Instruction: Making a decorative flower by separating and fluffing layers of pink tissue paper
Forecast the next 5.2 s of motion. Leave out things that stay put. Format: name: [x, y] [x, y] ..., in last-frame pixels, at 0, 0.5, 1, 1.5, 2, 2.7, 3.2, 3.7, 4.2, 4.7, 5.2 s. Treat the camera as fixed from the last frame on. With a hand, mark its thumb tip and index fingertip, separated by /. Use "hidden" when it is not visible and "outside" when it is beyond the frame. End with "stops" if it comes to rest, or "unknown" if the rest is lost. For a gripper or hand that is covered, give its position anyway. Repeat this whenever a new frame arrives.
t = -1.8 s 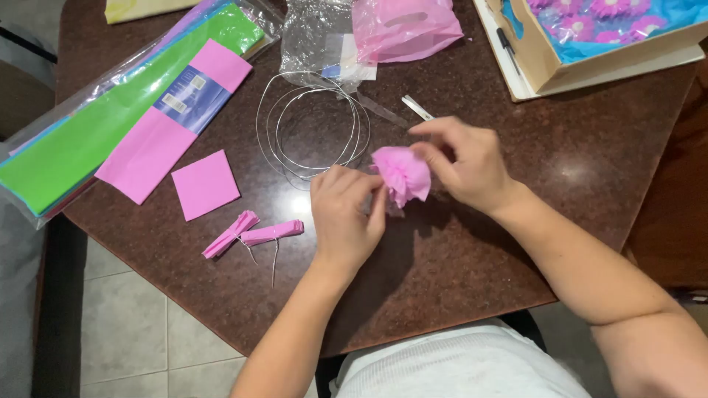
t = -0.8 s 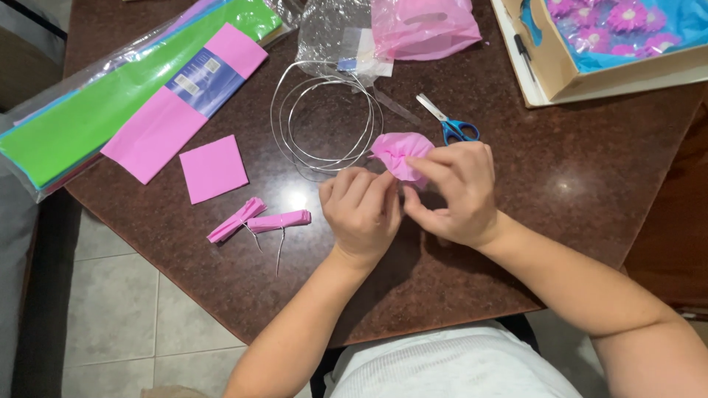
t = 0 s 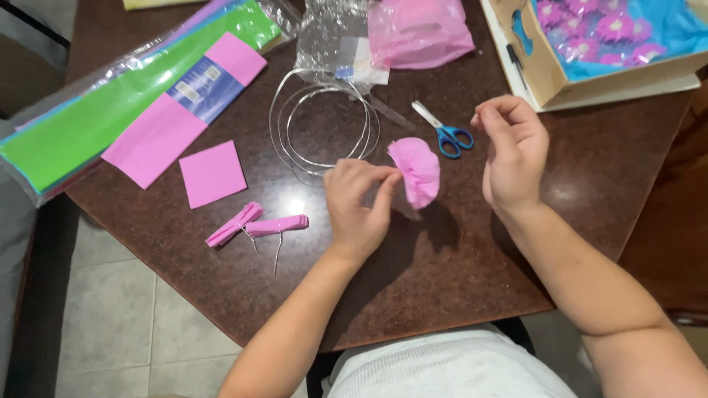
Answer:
pink tissue paper flower with wire stem: [415, 172] [401, 185] [408, 176] [394, 163] [398, 163] [397, 165] [398, 165] [396, 165] [407, 171] [394, 175] [399, 173]
left hand: [397, 172]/[397, 172] [397, 185]/[400, 173] [405, 188]/[409, 186] [395, 177]/[398, 179] [390, 187]/[390, 192] [388, 186]/[389, 186] [388, 183]/[388, 184] [387, 181]/[385, 184] [400, 186]/[395, 185] [395, 187]/[395, 194] [390, 181]/[392, 187]
right hand: [489, 107]/[483, 108] [443, 151]/[434, 136] [434, 162]/[435, 165] [414, 187]/[424, 172] [413, 187]/[411, 183] [418, 180]/[418, 183] [417, 181]/[418, 185] [417, 182]/[418, 186] [413, 173]/[419, 178] [399, 178]/[403, 183] [406, 178]/[413, 178]

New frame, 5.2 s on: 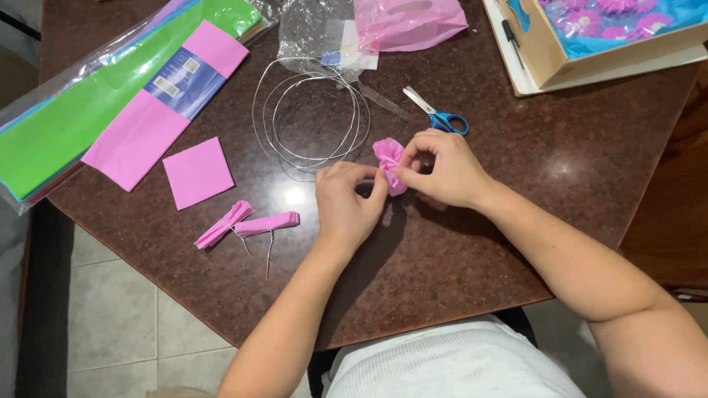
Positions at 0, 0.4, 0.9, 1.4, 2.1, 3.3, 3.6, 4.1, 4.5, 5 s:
left hand: [381, 174]/[384, 180] [382, 173]/[386, 177] [396, 181]/[387, 179] [384, 179]/[375, 184] [397, 176]/[392, 170] [387, 177]/[383, 162] [382, 169]/[376, 156] [401, 176]/[362, 144] [390, 180]/[364, 152] [382, 168]/[360, 145]
right hand: [398, 170]/[406, 170] [406, 174]/[410, 168] [395, 171]/[393, 168] [400, 166]/[406, 165] [400, 163]/[404, 162] [406, 143]/[402, 141] [398, 164]/[405, 154] [404, 159]/[404, 156] [406, 140]/[412, 126] [388, 172]/[388, 168]

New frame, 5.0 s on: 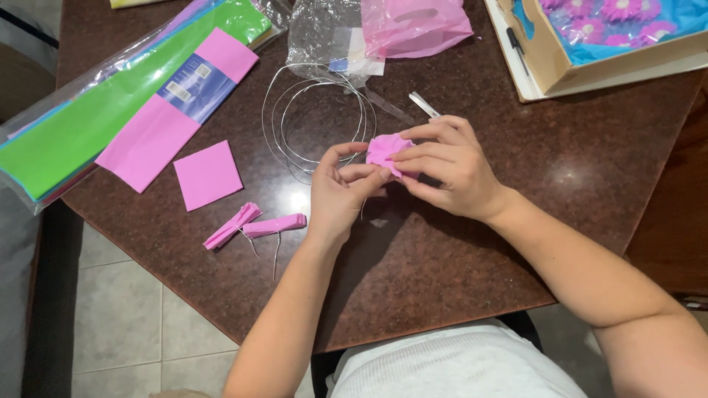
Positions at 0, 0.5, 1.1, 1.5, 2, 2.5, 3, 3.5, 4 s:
left hand: [389, 170]/[368, 148] [387, 173]/[367, 148] [386, 172]/[365, 149] [395, 176]/[375, 147] [402, 176]/[369, 165] [388, 170]/[362, 166] [400, 176]/[379, 165] [389, 171]/[388, 160] [390, 171]/[391, 169]
right hand: [396, 174]/[396, 170] [396, 175]/[395, 172] [395, 185]/[396, 171] [397, 171]/[399, 169] [409, 154]/[410, 157] [411, 154]/[416, 154] [404, 160]/[411, 162] [398, 162]/[400, 163] [405, 161]/[411, 167]

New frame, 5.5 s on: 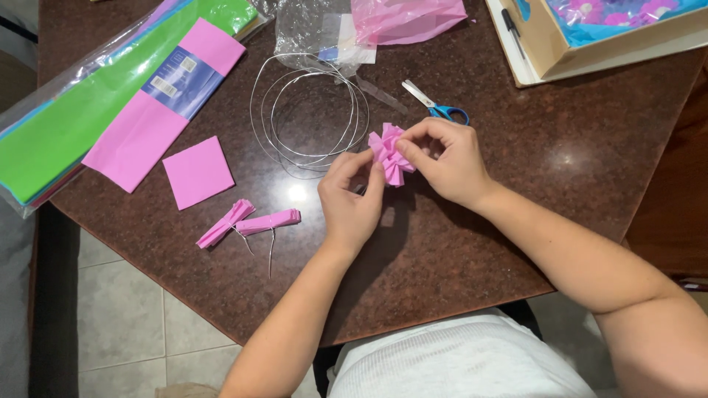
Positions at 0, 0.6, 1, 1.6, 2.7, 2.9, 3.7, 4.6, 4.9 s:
pink tissue paper flower with wire stem: [391, 153] [377, 154] [383, 151] [376, 149] [378, 153] [377, 157] [378, 159] [385, 160] [389, 158]
left hand: [379, 164]/[376, 148] [358, 156]/[363, 147] [382, 173]/[350, 136] [363, 163]/[336, 135] [385, 167]/[365, 168] [385, 167]/[365, 167] [376, 164]/[361, 164] [381, 165]/[364, 166] [394, 168]/[368, 165]
right hand: [400, 140]/[400, 141] [396, 155]/[389, 134] [396, 164]/[386, 135] [374, 203]/[388, 168] [389, 159]/[384, 158] [386, 161]/[381, 164] [387, 161]/[382, 162] [386, 163]/[388, 164] [390, 156]/[390, 159]

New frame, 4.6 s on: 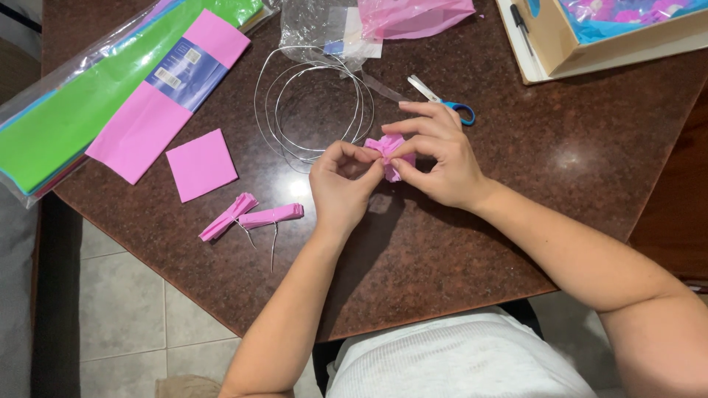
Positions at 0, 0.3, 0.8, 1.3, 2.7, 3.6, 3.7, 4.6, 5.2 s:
pink tissue paper flower with wire stem: [389, 156] [394, 153] [394, 153] [392, 153] [392, 156] [398, 149] [399, 147] [392, 141] [386, 135]
left hand: [386, 161]/[368, 161] [398, 163]/[373, 160] [400, 164]/[373, 161] [390, 163]/[374, 167] [399, 171]/[381, 167] [392, 173]/[380, 171] [395, 173]/[383, 173] [391, 163]/[387, 166] [385, 155]/[381, 159]
right hand: [391, 158]/[392, 160] [395, 152]/[395, 154] [395, 152]/[395, 155] [401, 154]/[396, 157] [406, 164]/[413, 165] [403, 173]/[405, 159] [401, 168]/[405, 158] [399, 161]/[401, 149] [402, 146]/[405, 150]

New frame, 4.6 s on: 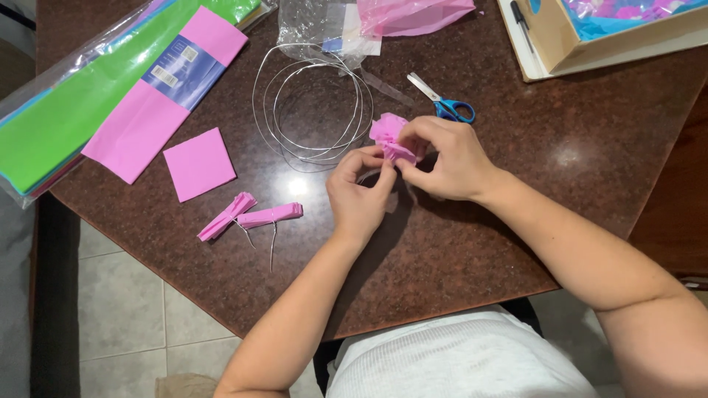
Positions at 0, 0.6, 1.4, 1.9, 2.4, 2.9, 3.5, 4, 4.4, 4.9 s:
left hand: [390, 161]/[386, 165] [385, 154]/[380, 158] [392, 160]/[387, 160] [397, 164]/[395, 167] [372, 148]/[366, 150] [364, 142]/[359, 146] [356, 141]/[352, 146] [391, 159]/[363, 138] [387, 160]/[368, 154] [390, 160]/[375, 161]
right hand: [399, 160]/[401, 147] [402, 144]/[405, 148] [408, 135]/[412, 136] [399, 136]/[408, 128] [401, 141]/[421, 139] [406, 144]/[416, 151] [386, 166]/[386, 167] [392, 149]/[399, 150] [400, 159]/[400, 149] [398, 151]/[395, 148]

